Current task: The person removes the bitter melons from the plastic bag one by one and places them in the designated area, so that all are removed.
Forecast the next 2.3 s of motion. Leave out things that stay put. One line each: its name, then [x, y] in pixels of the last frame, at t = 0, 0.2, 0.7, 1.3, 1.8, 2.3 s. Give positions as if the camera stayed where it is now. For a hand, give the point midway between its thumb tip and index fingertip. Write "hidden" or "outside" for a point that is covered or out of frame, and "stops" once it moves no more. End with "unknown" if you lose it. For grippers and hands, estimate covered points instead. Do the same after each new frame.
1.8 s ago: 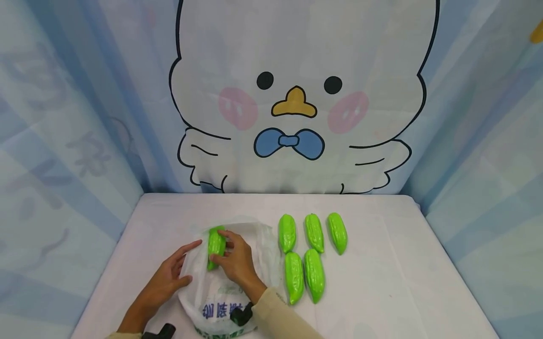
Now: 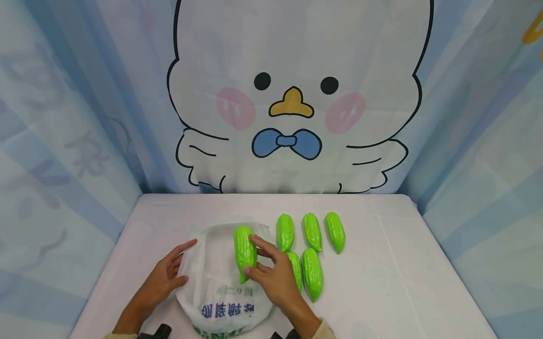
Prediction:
green bitter melon: [245, 252] [258, 252] [284, 255] [316, 252] [335, 256] [335, 265]
right hand: [249, 250] [261, 250] [287, 251] [319, 249] [339, 254] [338, 264]

